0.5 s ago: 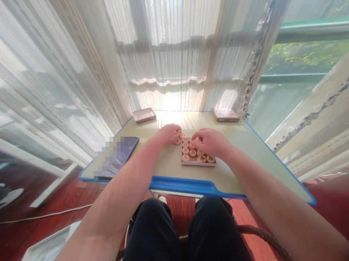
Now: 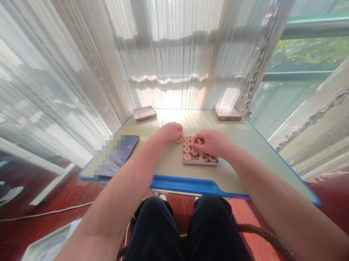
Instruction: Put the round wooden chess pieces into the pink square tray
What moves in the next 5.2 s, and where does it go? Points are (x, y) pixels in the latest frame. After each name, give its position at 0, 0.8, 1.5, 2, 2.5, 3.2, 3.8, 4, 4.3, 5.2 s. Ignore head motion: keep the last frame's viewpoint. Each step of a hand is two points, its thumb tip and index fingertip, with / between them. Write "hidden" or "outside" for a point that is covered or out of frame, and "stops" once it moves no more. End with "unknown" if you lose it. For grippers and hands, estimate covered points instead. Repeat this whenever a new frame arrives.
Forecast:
round wooden chess piece: hidden (181, 132) (189, 128) (193, 128) (193, 131) (196, 132) (196, 131) (199, 137) (198, 143) (196, 145)
left hand: (180, 132)/(182, 133) (181, 133)/(182, 131) (193, 130)/(192, 127) (195, 128)/(193, 127) (192, 134)/(193, 133) (193, 135)/(193, 136) (193, 131)/(190, 135) (188, 124)/(186, 126) (184, 119)/(182, 121) (184, 117)/(181, 120)
right hand: (195, 144)/(196, 145) (197, 138)/(194, 140) (198, 132)/(196, 128) (195, 132)/(194, 127) (196, 133)/(192, 129) (195, 136)/(194, 132) (196, 135)/(195, 130) (196, 142)/(195, 138) (195, 150)/(194, 148) (195, 151)/(194, 149)

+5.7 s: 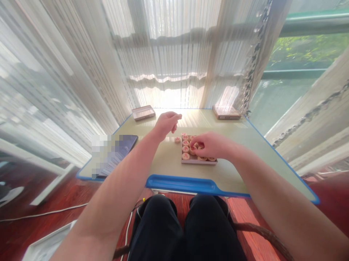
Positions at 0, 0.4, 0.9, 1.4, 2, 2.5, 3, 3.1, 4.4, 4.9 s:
pink square tray: (198, 150) (198, 150) (198, 150) (198, 150) (198, 150) (200, 150) (201, 146) (201, 146) (202, 143) (202, 143)
round wooden chess piece: (177, 140) (177, 140) (178, 141) (177, 140) (177, 140) (177, 139) (179, 133) (181, 131) (194, 130) (194, 132)
left hand: (181, 117)/(179, 121) (183, 121)/(180, 125) (178, 138)/(175, 140) (180, 137)/(179, 137) (177, 135)/(176, 137) (178, 140)/(178, 138) (179, 133)/(176, 133) (184, 132)/(181, 131) (195, 130)/(194, 130) (195, 133)/(194, 132)
right hand: (194, 151)/(192, 149) (195, 151)/(192, 150) (195, 144)/(190, 141) (191, 151)/(188, 134) (197, 165)/(188, 133) (198, 163)/(189, 135) (199, 159)/(191, 133) (199, 159)/(191, 133) (196, 132)/(194, 131) (195, 135)/(197, 132)

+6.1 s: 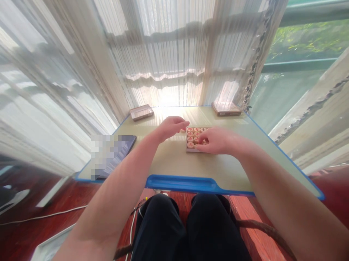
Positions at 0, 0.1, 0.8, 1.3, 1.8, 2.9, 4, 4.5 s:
round wooden chess piece: (183, 130) (183, 130) (183, 131) (183, 131) (180, 133) (192, 126) (194, 125) (197, 135)
left hand: (189, 124)/(186, 129) (190, 124)/(187, 129) (189, 126)/(185, 132) (181, 132)/(184, 130) (182, 134)/(182, 134) (195, 130)/(195, 126) (193, 128)/(193, 127) (190, 125)/(187, 128)
right hand: (197, 147)/(205, 150) (197, 147)/(206, 151) (199, 145)/(206, 151) (205, 139)/(200, 141) (204, 134)/(200, 135) (197, 128)/(190, 126) (195, 128)/(192, 123) (196, 140)/(193, 136)

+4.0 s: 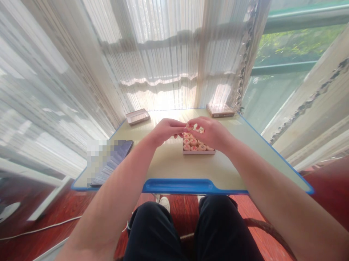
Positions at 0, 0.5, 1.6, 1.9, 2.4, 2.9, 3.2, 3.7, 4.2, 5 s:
round wooden chess piece: (189, 127) (193, 137) (194, 142) stops
left hand: (189, 130)/(189, 129) (186, 127)/(183, 130) (184, 123)/(182, 127) (182, 120)/(181, 126) (183, 121)/(182, 127) (182, 122)/(181, 128) (183, 123)/(182, 129) (183, 122)/(180, 131) (177, 117)/(180, 126) (176, 121)/(169, 113)
right hand: (191, 130)/(188, 126) (192, 142)/(189, 138) (198, 146)/(196, 146) (203, 147)/(199, 145) (201, 139)/(201, 141) (198, 133)/(194, 132) (195, 136)/(194, 135) (197, 130)/(198, 131) (205, 123)/(206, 124) (206, 116)/(203, 121)

